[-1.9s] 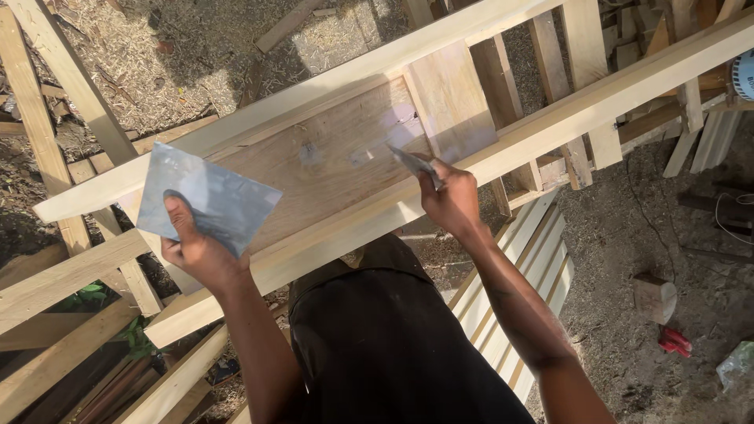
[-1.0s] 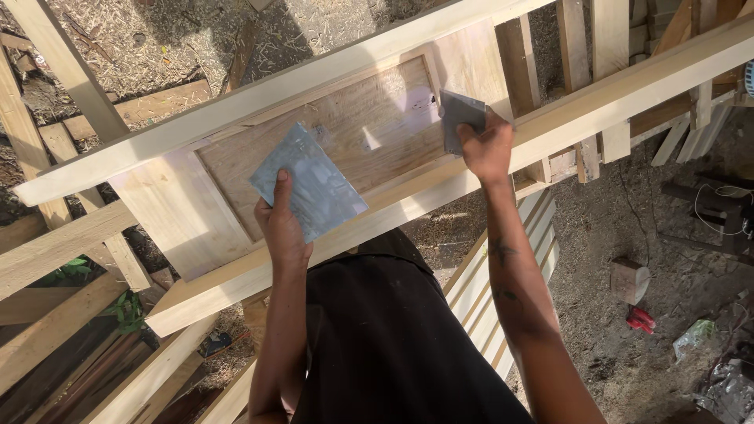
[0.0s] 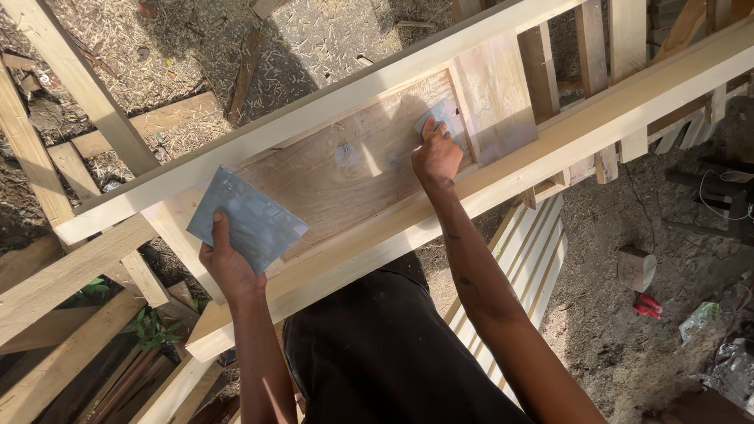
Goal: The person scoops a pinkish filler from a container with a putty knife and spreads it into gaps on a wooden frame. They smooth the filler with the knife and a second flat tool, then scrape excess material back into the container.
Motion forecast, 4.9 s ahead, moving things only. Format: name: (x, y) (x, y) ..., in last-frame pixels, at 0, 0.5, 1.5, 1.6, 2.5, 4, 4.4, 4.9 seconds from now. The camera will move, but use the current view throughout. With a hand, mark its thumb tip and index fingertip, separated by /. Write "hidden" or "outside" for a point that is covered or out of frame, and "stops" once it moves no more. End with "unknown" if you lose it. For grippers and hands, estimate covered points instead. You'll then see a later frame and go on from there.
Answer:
large metal scraper plate: (246, 220) (275, 218) (426, 288) (428, 279) (222, 244) (578, 274) (659, 214) (743, 219)
small metal scraper plate: (439, 120) (390, 180) (489, 260) (501, 253) (422, 122) (579, 247) (693, 190) outside
left hand: (217, 213)/(224, 205) (243, 217)/(249, 200) (396, 303)/(398, 263) (398, 300)/(398, 263) (183, 250)/(199, 237) (575, 266)/(572, 246) (663, 210)/(649, 205) outside/(730, 206)
right hand: (428, 148)/(431, 122) (403, 193)/(391, 175) (493, 270)/(487, 267) (514, 256)/(504, 250) (424, 142)/(420, 110) (612, 286)/(602, 271) outside outside

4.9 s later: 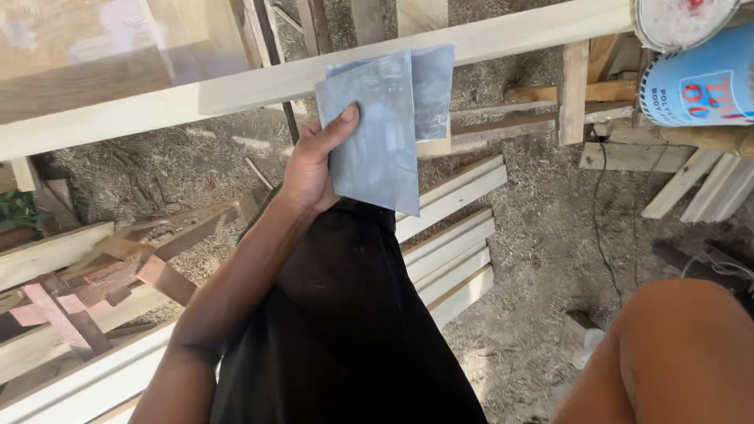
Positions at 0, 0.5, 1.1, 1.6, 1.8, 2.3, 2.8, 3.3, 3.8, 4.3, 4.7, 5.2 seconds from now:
large metal scraper plate: (372, 132) (393, 137) (386, 76) (385, 75) (394, 91) (364, 66) (406, 83) (412, 59) (419, 71) (425, 89) (431, 73) (406, 83)
small metal scraper plate: (426, 92) (436, 99) (472, 159) (458, 132) (482, 125) (535, 101) (475, 128) (455, 133) (566, 145) (490, 139) (477, 126) (585, 95)
left hand: (349, 118)/(371, 115) (380, 111)/(394, 109) (364, 89)/(386, 91) (362, 117)/(392, 81) (373, 144)/(404, 92) (335, 111)/(362, 54) (362, 138)/(406, 92) (359, 120)/(405, 87) (386, 125)/(410, 75) (396, 139)/(426, 109) (413, 123)/(435, 98) (393, 82)/(397, 75)
right hand: (620, 257)/(698, 231) (449, 137)/(462, 114) (478, 167)/(488, 157) (447, 162)/(450, 129) (459, 158)/(471, 122) (514, 144)/(537, 95) (441, 157)/(464, 116) (425, 169)/(444, 125) (538, 125)/(574, 101) (480, 129)/(505, 82) (472, 112)/(493, 64) (622, 81)/(629, 68)

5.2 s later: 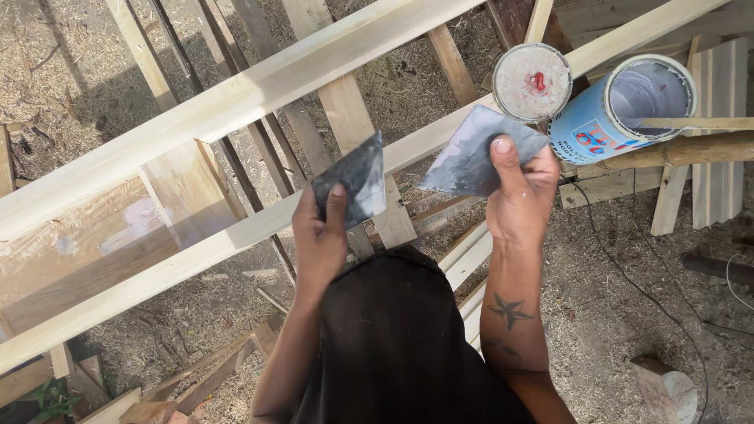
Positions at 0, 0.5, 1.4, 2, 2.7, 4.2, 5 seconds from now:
large metal scraper plate: (352, 183) (393, 210) (386, 212) (361, 171) (401, 195) (410, 199) (445, 174)
small metal scraper plate: (482, 155) (457, 135) (435, 170) (492, 189) (498, 149) (465, 135) (510, 125)
left hand: (340, 186)/(345, 178) (383, 201)/(377, 181) (375, 203)/(376, 190) (347, 155)/(343, 151) (387, 177)/(384, 175) (399, 203)/(403, 188) (429, 179)/(435, 165)
right hand: (500, 140)/(505, 129) (473, 102)/(490, 84) (444, 139)/(466, 130) (498, 196)/(507, 174) (541, 200)/(536, 172) (464, 120)/(489, 131) (530, 102)/(533, 113)

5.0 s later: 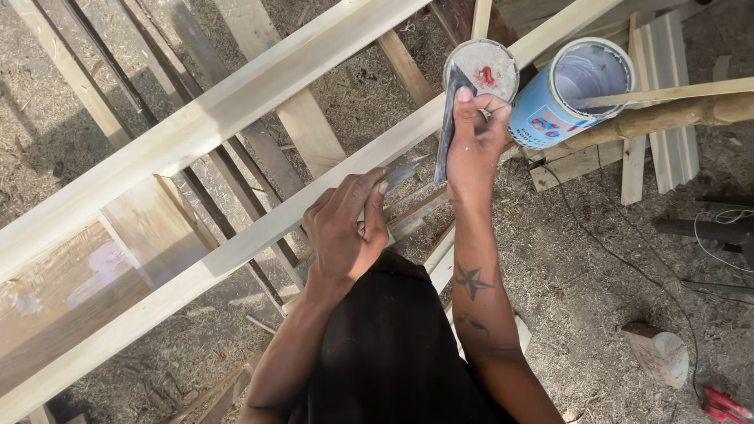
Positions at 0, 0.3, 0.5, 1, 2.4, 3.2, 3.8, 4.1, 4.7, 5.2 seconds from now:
large metal scraper plate: (395, 177) (390, 190) (380, 190) (365, 184) (327, 181) (305, 214) (298, 220) (296, 228) (361, 228) (441, 162)
small metal scraper plate: (454, 120) (440, 124) (425, 146) (418, 218) (454, 171) (446, 250) (407, 220) (386, 220) (379, 170) (444, 117)
left hand: (381, 184)/(384, 170) (380, 192)/(384, 176) (372, 190)/(375, 178) (354, 190)/(354, 179) (340, 209)/(352, 205) (290, 209)/(290, 211) (287, 206)/(300, 201) (285, 212)/(303, 205) (351, 206)/(360, 195) (433, 148)/(432, 143)
right hand: (467, 96)/(474, 106) (448, 101)/(464, 112) (430, 126)/(453, 137) (411, 199)/(447, 184) (453, 174)/(456, 173) (448, 239)/(455, 241) (413, 223)/(414, 222) (393, 223)/(399, 219) (391, 190)/(393, 177) (552, 181)/(536, 190)

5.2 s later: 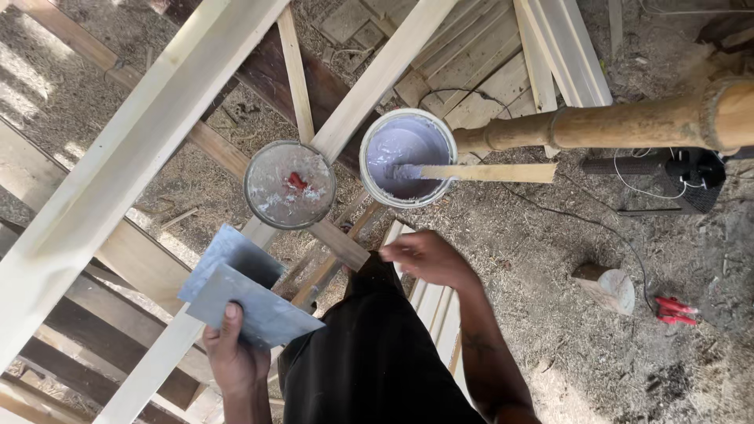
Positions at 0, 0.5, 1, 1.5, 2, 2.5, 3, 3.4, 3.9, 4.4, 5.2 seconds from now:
large metal scraper plate: (251, 309) (278, 260) (290, 242) (290, 209) (317, 156) (362, 131) (337, 141) (289, 159) (288, 141) (315, 134) (258, 172)
small metal scraper plate: (231, 259) (263, 202) (274, 187) (259, 155) (270, 122) (326, 98) (293, 120) (246, 141) (238, 120) (270, 115) (219, 136)
wooden stirring stick: (477, 172) (481, 166) (489, 151) (507, 156) (559, 147) (562, 146) (481, 189) (400, 245) (438, 280) (541, 200) (494, 164)
left hand: (229, 309)/(235, 290) (258, 257)/(261, 243) (268, 240)/(270, 224) (267, 203)/(267, 190) (301, 150)/(309, 175) (335, 119)/(358, 140) (300, 126)/(326, 135) (259, 139)/(283, 146) (253, 126)/(275, 148) (280, 120)/(303, 116) (218, 171)/(235, 155)
right hand: (385, 250)/(383, 253) (479, 162)/(473, 155) (497, 144)/(476, 146) (540, 150)/(515, 149) (622, 149)/(586, 149) (637, 150)/(599, 145) (515, 215)/(503, 202) (416, 276)/(409, 267) (454, 301)/(449, 289) (590, 238)/(571, 207) (493, 169)/(488, 161)

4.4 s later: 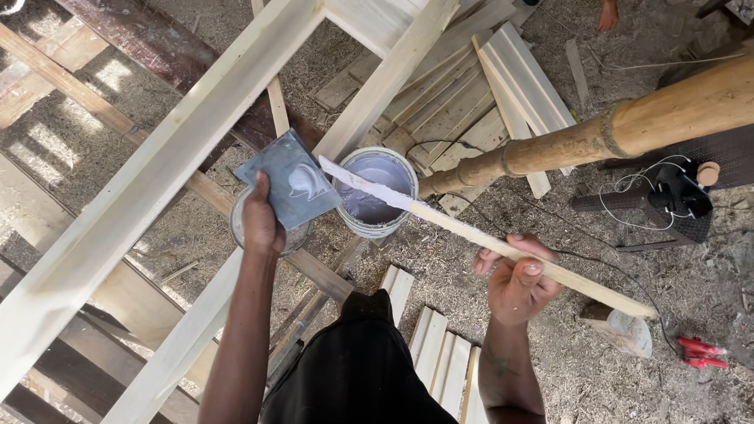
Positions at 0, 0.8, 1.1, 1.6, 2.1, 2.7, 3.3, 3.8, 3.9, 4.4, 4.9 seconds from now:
large metal scraper plate: (292, 183) (239, 218) (229, 287) (300, 325) (314, 299) (286, 286) (281, 293) (293, 297) stops
small metal scraper plate: (251, 168) (205, 188) (177, 276) (276, 270) (324, 205) (349, 242) (317, 241) (288, 237) (281, 240) (268, 247) (270, 250)
wooden stirring stick: (477, 237) (443, 205) (391, 222) stops
left hand: (259, 172)/(282, 167) (202, 219)/(220, 204) (199, 288)/(229, 281) (264, 314)/(289, 305) (280, 289)/(307, 275) (252, 279)/(276, 264) (248, 287)/(265, 270) (261, 297)/(282, 279) stops
right hand: (534, 272)/(516, 243) (450, 209)/(449, 202) (350, 260)/(344, 263) (298, 276)/(290, 263) (331, 185)/(332, 177) (351, 233)/(350, 222) (320, 238)/(323, 224) (304, 238)/(283, 236) (300, 240)/(279, 238) (284, 242)/(265, 243) (287, 242)/(270, 247)

